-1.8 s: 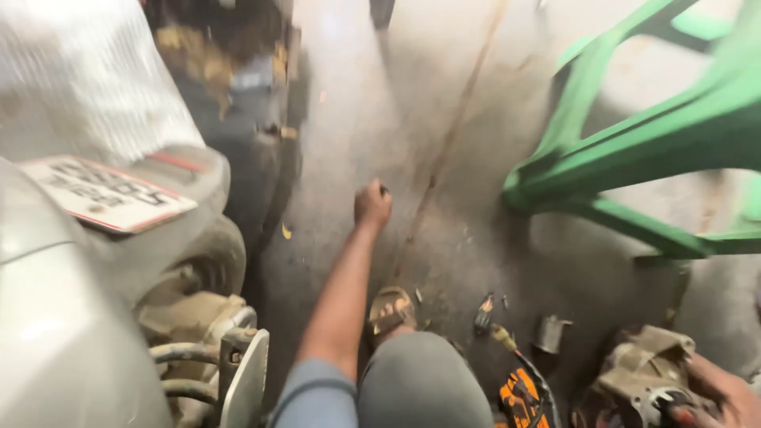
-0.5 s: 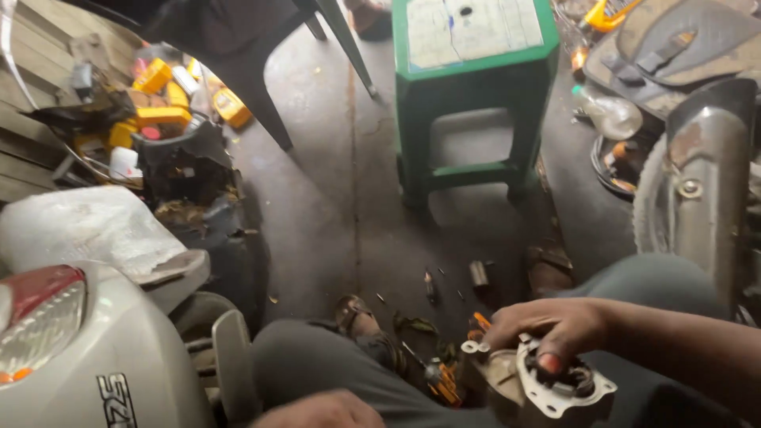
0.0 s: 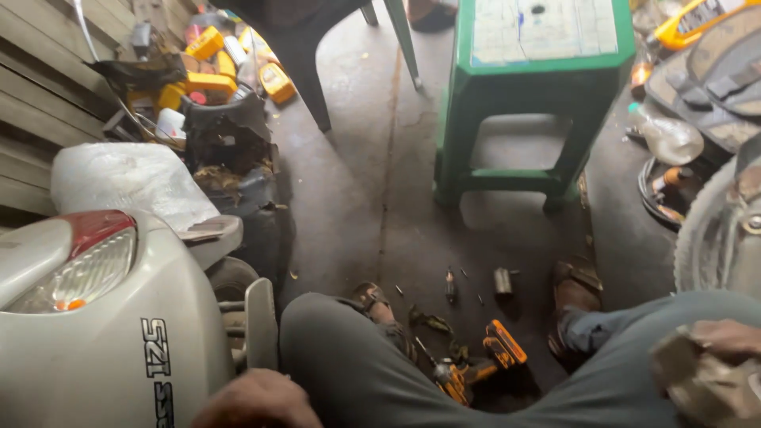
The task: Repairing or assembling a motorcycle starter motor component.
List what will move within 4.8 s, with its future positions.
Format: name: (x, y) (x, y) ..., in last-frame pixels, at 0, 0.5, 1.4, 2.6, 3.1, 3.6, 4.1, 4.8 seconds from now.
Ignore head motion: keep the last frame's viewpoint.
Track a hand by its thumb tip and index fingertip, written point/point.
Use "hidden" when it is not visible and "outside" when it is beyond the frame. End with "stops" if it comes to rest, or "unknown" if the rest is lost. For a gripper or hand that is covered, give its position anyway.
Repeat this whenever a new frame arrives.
gray metal starter motor housing: hidden hidden (441, 226) (428, 236) (422, 231) (423, 234) (427, 239) (436, 259)

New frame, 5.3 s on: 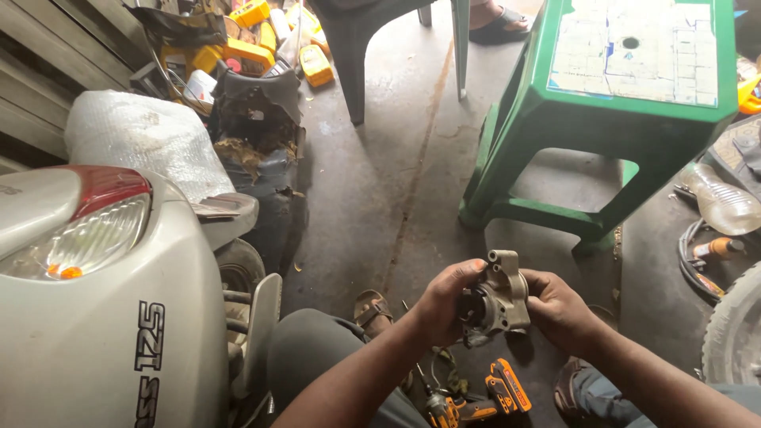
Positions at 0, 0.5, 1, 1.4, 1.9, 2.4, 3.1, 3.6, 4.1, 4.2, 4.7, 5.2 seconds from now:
gray metal starter motor housing: (497, 300) (494, 299) (496, 301) (496, 305) (498, 280) (459, 251) (467, 244) (480, 249) (479, 248) (481, 248) (479, 248) (465, 237)
left hand: (476, 262)/(503, 276) (472, 261)/(498, 272) (482, 266)/(497, 277) (485, 270)/(501, 281) (484, 246)/(490, 265) (441, 223)/(451, 241) (442, 221)/(464, 228) (458, 262)/(472, 224) (462, 271)/(467, 223) (462, 273)/(467, 224) (467, 281)/(472, 223) (456, 271)/(455, 211)
right hand: (508, 297)/(490, 289) (515, 295)/(502, 285) (513, 292)/(500, 279) (506, 306)/(495, 286) (500, 284)/(508, 262) (487, 310)/(489, 303) (512, 257)/(501, 249) (538, 281)/(525, 278) (489, 284)/(476, 261) (489, 286)/(477, 265) (479, 282)/(477, 277) (519, 286)/(510, 278)

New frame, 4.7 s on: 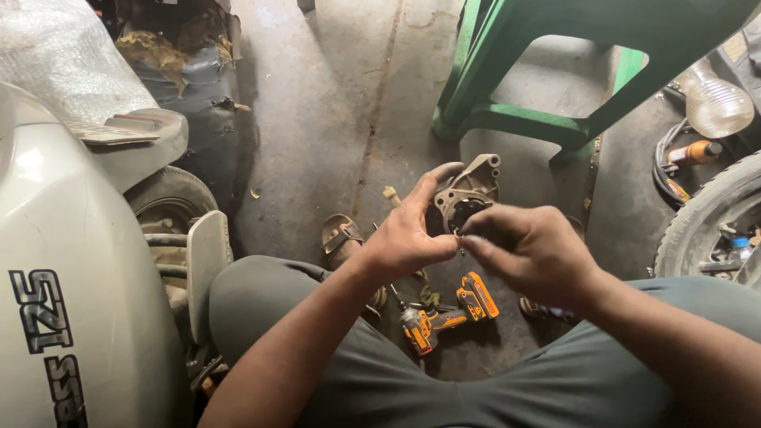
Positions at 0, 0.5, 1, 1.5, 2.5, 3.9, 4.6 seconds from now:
gray metal starter motor housing: (470, 200) (453, 186) (454, 187) (453, 191) (457, 194) stops
left hand: (455, 243)/(461, 165) (441, 231)/(440, 150) (441, 229)/(439, 152) (442, 233)/(439, 153) (444, 234)/(444, 156) (456, 234)/(455, 171) (453, 231)/(455, 175)
right hand: (469, 245)/(467, 237) (519, 247)/(509, 237) (527, 236)/(488, 208) (514, 232)/(477, 215) (501, 224)/(489, 213) (482, 242)/(468, 223) (474, 237)/(459, 222)

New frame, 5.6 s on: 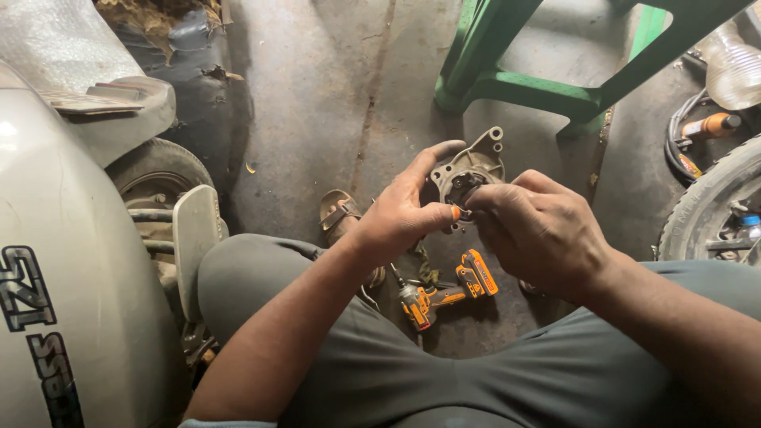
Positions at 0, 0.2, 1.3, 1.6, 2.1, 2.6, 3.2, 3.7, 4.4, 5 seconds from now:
left hand: (459, 214)/(462, 145) (460, 219)/(462, 157) (462, 219)/(461, 159) (459, 214)/(454, 150) (437, 206)/(454, 145) (450, 207)/(457, 145) (461, 205)/(451, 170) (469, 216)/(464, 205) (464, 203)/(461, 196) (462, 203)/(459, 190)
right hand: (477, 217)/(476, 203) (479, 228)/(483, 207) (487, 237)/(477, 212) (484, 225)/(478, 201) (502, 203)/(512, 147) (498, 216)/(498, 140) (510, 198)/(505, 148) (506, 203)/(503, 151) (501, 206)/(499, 156) (496, 207)/(496, 156)

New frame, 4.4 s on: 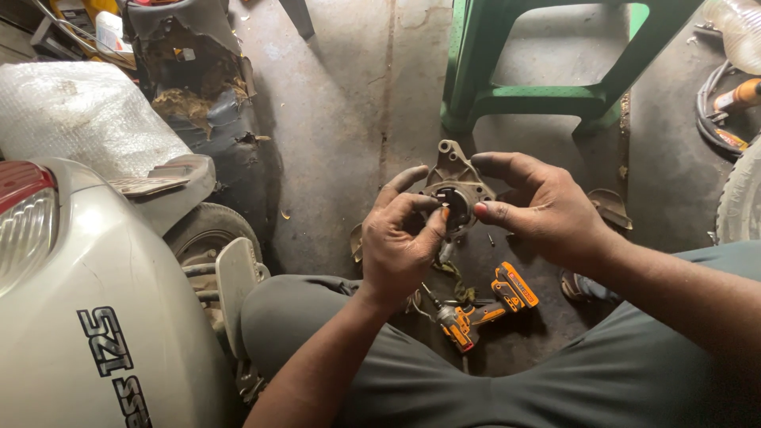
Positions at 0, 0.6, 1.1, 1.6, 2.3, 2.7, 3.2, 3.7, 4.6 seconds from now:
gray metal starter motor housing: (454, 194) (454, 194) (455, 195) (457, 197) (458, 198) (418, 231) (153, 405) (312, 332) (334, 318)
left hand: (443, 213)/(441, 206) (444, 213)/(440, 201) (446, 217)/(444, 205) (450, 220)/(449, 208) (445, 230)/(446, 216) (405, 260)/(399, 246) outside (301, 376)/(289, 361) (329, 355)/(319, 347)
right hand: (482, 210)/(476, 163) (477, 211)/(471, 165) (478, 214)/(473, 165) (479, 216)/(474, 167) (479, 225)/(478, 174) (441, 266)/(433, 231) (229, 425)/(190, 377) (348, 357)/(329, 314) (391, 352)/(348, 345)

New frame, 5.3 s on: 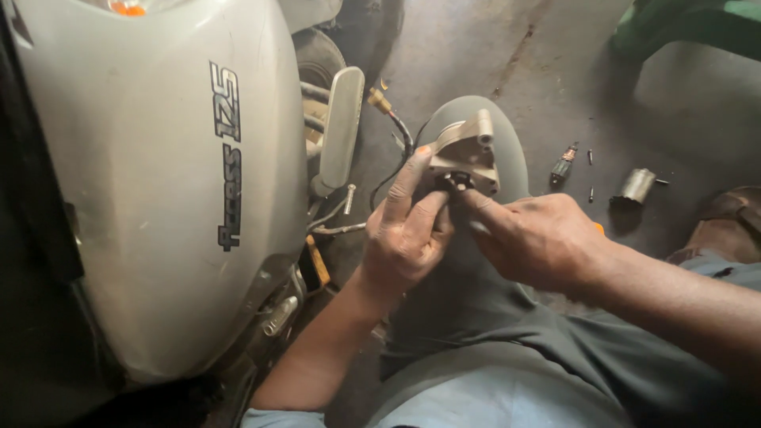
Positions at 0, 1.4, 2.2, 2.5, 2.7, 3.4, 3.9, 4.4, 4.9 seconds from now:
gray metal starter motor housing: (464, 164) (461, 185) (457, 196) (460, 194) (461, 192) (487, 167) (490, 163) (492, 160) (487, 157)
left hand: (444, 204)/(441, 192) (452, 222)/(445, 210) (446, 232)/(445, 221) (444, 242)/(448, 226) (444, 233)/(450, 219) (467, 213)/(476, 198) (476, 210)/(483, 196) (481, 209)/(486, 196) (477, 203)/(476, 189)
right hand: (490, 238)/(470, 206) (478, 249)/(463, 215) (472, 248)/(465, 233) (472, 243)/(470, 233) (471, 236)/(467, 223) (494, 217)/(487, 200) (500, 215)/(495, 195) (495, 218)/(495, 184) (495, 207)/(495, 185)

